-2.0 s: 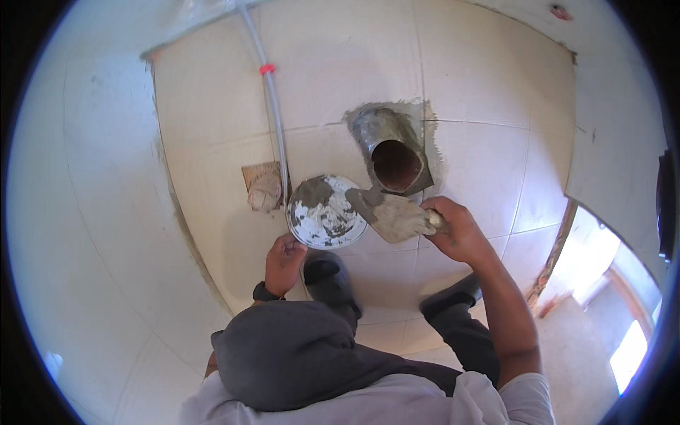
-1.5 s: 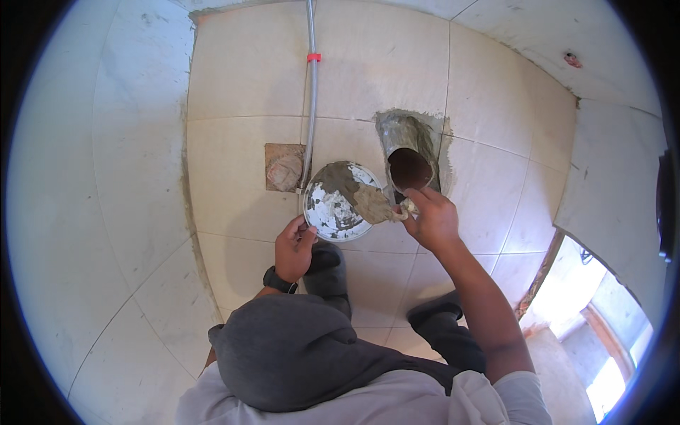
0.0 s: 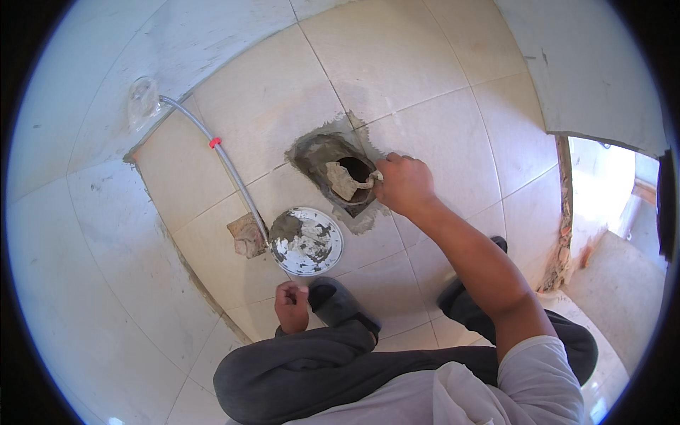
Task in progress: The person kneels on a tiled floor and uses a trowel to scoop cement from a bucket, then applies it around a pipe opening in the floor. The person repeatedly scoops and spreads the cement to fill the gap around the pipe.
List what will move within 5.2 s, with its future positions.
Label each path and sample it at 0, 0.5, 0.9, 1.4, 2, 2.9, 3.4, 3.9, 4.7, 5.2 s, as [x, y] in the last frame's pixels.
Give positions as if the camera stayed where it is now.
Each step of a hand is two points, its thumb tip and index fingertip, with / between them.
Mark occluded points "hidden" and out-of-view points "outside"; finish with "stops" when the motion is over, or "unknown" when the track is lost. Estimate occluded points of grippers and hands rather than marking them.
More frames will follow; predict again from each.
pointed trowel with wooden handle: [350, 180] [356, 199] [363, 200] [354, 199] [364, 197] [344, 191] [337, 193] [351, 192] [328, 193] [338, 185]
left hand: [303, 287]/[298, 284] [350, 306]/[344, 314] [349, 297]/[342, 312] [349, 294]/[342, 312] [322, 287]/[322, 293] [259, 161]/[246, 79] stops
right hand: [380, 183]/[383, 174] [370, 198]/[372, 182] [378, 201]/[378, 185] [373, 197]/[372, 186] [389, 195]/[398, 183] [366, 188]/[375, 193] [358, 197]/[366, 193] [372, 193]/[383, 199] [343, 196]/[362, 206] [357, 188]/[373, 199]

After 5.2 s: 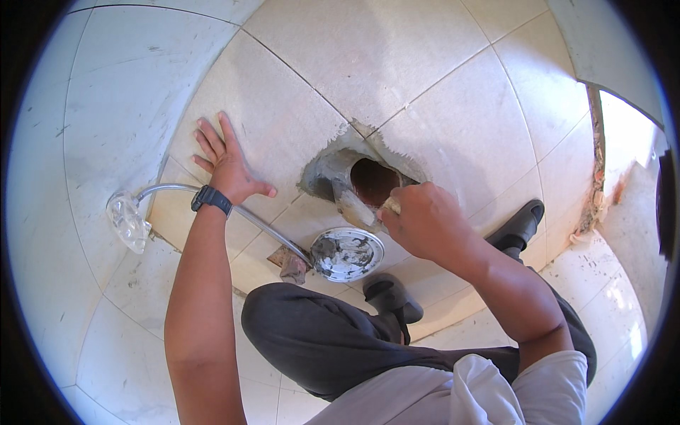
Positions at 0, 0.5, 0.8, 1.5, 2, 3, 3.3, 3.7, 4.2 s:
pointed trowel with wooden handle: [363, 211] [355, 214] [372, 234] [351, 220] [352, 216] [346, 227] [354, 213] [350, 228] [347, 218]
right hand: [385, 213]/[404, 215] [372, 216]/[390, 217] [393, 231]/[414, 229] [372, 223]/[393, 224] [373, 221]/[391, 218] [370, 238]/[387, 231] [373, 222]/[390, 215] [372, 240]/[389, 231] [368, 226]/[384, 217]

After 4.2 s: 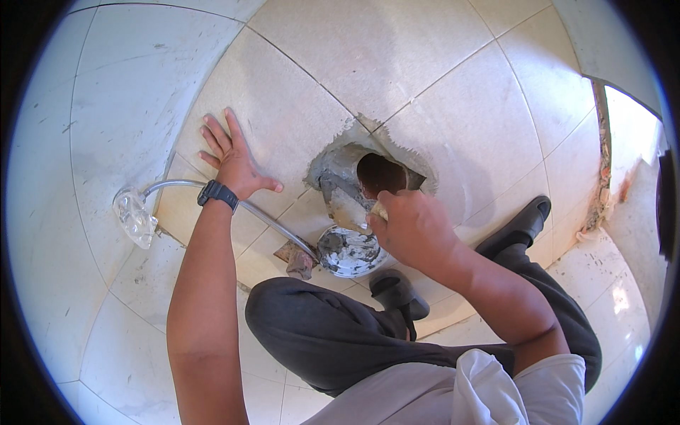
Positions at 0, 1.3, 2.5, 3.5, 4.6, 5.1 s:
pointed trowel with wooden handle: [353, 212] [367, 212] [354, 212] [368, 208] [366, 204] [359, 204]
right hand: [375, 221]/[390, 212] [389, 226]/[404, 213] [374, 226]/[389, 214] [396, 211]/[406, 213] [389, 202]/[409, 207] [381, 207]/[399, 211]

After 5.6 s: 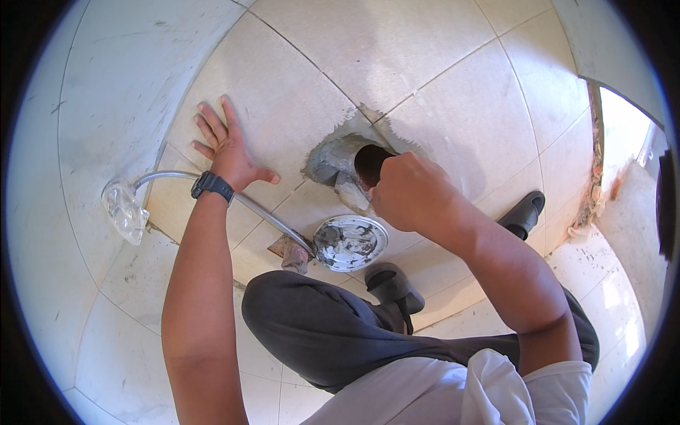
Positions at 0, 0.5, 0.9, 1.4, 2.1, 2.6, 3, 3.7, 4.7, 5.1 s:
pointed trowel with wooden handle: [355, 194] [367, 212] [391, 237] [388, 234] [428, 244] [543, 171] [604, 175] [590, 185] [576, 172] [572, 171]
right hand: [378, 192]/[396, 198] [387, 218]/[407, 222] [416, 250]/[433, 246] [411, 246]/[428, 243] [476, 257]/[468, 235] [563, 210]/[567, 193] [573, 207]/[570, 187] [568, 199]/[564, 180] [548, 217]/[544, 195] [542, 217]/[537, 196]

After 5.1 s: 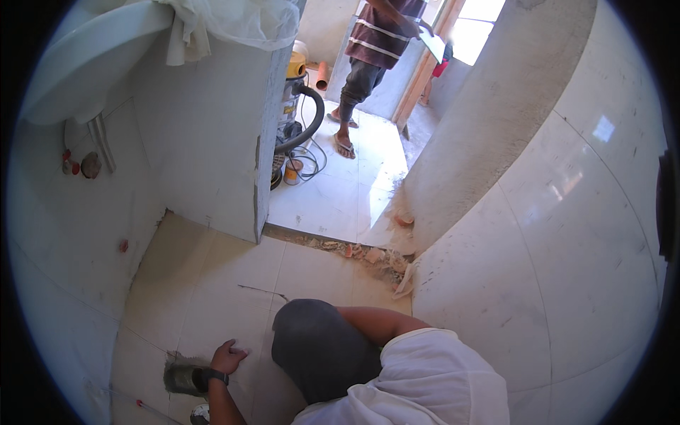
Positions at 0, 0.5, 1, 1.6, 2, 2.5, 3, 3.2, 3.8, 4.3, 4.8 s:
pointed trowel with wooden handle: [270, 292] [270, 292] [269, 292] [273, 293] [275, 294] [259, 291] [222, 316] [200, 319] [140, 333] [111, 399] [126, 402]
small square beige tile: hidden hidden hidden hidden hidden hidden [381, 121] [381, 121] [373, 138] [193, 327] [185, 373]
left hand: [248, 352]/[233, 340] [239, 349]/[225, 339] [239, 350]/[226, 340] [237, 350]/[225, 342] [238, 352]/[229, 344] [286, 333]/[282, 325] [252, 335]/[247, 331] [235, 331]/[227, 328] [179, 339]/[176, 340] [148, 395]/[143, 396] [153, 390]/[152, 393]
right hand: [283, 331]/[279, 325] [279, 331]/[276, 325] [279, 331]/[277, 325] [278, 332]/[275, 326] [279, 332]/[277, 327] [259, 327]/[253, 323] [331, 224]/[331, 230] [404, 140]/[399, 148] [389, 141]/[382, 139] [224, 306]/[231, 304] [194, 352]/[200, 350]

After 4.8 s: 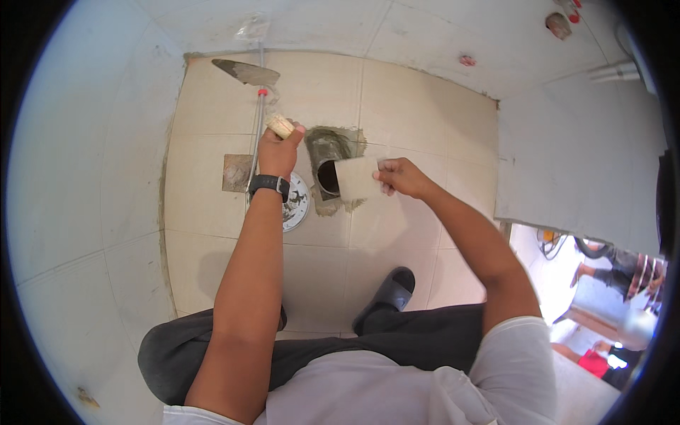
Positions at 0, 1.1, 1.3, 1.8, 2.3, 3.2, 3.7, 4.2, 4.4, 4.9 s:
pointed trowel with wooden handle: [258, 84] [266, 96] [258, 99] [342, 102] [389, 143] [386, 168] [395, 170] [388, 161] [386, 162] [392, 174]
small square beige tile: [358, 178] [347, 179] [428, 210] [486, 315] [489, 311] [501, 308] [501, 308] [493, 309] stops
left hand: [303, 126]/[292, 121] [301, 142]/[294, 137] [304, 132]/[299, 131] [360, 148]/[351, 136] [386, 193]/[383, 178] [384, 219]/[383, 205] [391, 221]/[389, 207] [383, 212]/[383, 197] [381, 214]/[380, 199] [391, 225]/[391, 212]
right hand: [375, 176]/[379, 182] [360, 172]/[361, 178] [437, 201]/[440, 206] [475, 320]/[474, 320] [487, 319]/[484, 322] [495, 296]/[499, 327] [496, 296]/[500, 326] [490, 312]/[501, 324] [484, 327]/[512, 318] [484, 326]/[512, 306]

